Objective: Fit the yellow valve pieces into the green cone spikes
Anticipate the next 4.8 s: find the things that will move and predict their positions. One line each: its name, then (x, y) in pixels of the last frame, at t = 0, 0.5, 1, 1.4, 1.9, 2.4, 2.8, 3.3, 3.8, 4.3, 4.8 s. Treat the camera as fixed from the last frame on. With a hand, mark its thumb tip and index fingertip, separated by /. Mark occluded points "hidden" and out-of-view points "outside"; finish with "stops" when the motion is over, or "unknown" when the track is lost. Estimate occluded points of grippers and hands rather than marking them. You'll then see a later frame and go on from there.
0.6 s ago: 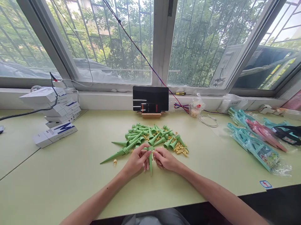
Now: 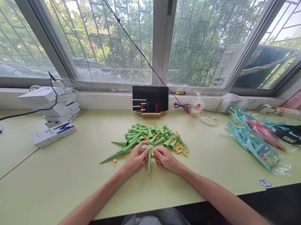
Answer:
green cone spike: (150, 159) (145, 152) (147, 159) stops
yellow valve piece: hidden (150, 147) (151, 155) stops
small yellow valve cap: hidden hidden hidden (161, 147) (161, 145) (158, 147) (155, 149) (151, 152) (151, 152) (152, 150) (154, 150)
left hand: (152, 148)/(150, 146) (148, 146)/(148, 144) (150, 151)/(150, 150) (149, 150)/(148, 149) (144, 146)/(143, 150) (145, 147)/(143, 152) (146, 149)/(144, 155) (150, 155)/(148, 158) (150, 155)/(149, 160) (148, 151)/(149, 155) (149, 153)/(150, 155)
right hand: (153, 150)/(155, 158) (155, 148)/(154, 159) (161, 141)/(159, 150) (161, 141)/(162, 146) (161, 144)/(159, 144) (161, 147)/(156, 148) (160, 147)/(157, 150) (155, 152)/(150, 153) (153, 154)/(152, 156) (154, 152)/(152, 152) (155, 150)/(154, 150)

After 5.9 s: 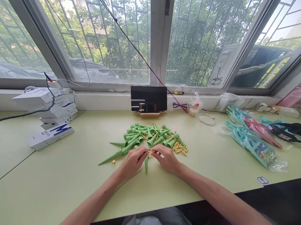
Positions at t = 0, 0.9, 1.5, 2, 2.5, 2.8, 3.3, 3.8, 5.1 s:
green cone spike: (146, 162) (146, 160) (144, 154) (143, 155) (145, 155) (145, 155) stops
yellow valve piece: (150, 156) (150, 156) (148, 150) (149, 150) (149, 150) (149, 151) (148, 154) stops
small yellow valve cap: (151, 151) (156, 146) (155, 146) (156, 147) (155, 148) (153, 149) stops
left hand: (147, 152)/(148, 157) (148, 151)/(147, 150) (145, 147)/(144, 148) (146, 147)/(144, 146) (148, 149)/(148, 144) (149, 149)/(149, 144) stops
right hand: (153, 153)/(151, 153) (157, 147)/(154, 146) (157, 146)/(154, 146) (156, 148)/(154, 148) (156, 148)/(154, 148) (155, 149)/(154, 150) (154, 152)/(152, 152) stops

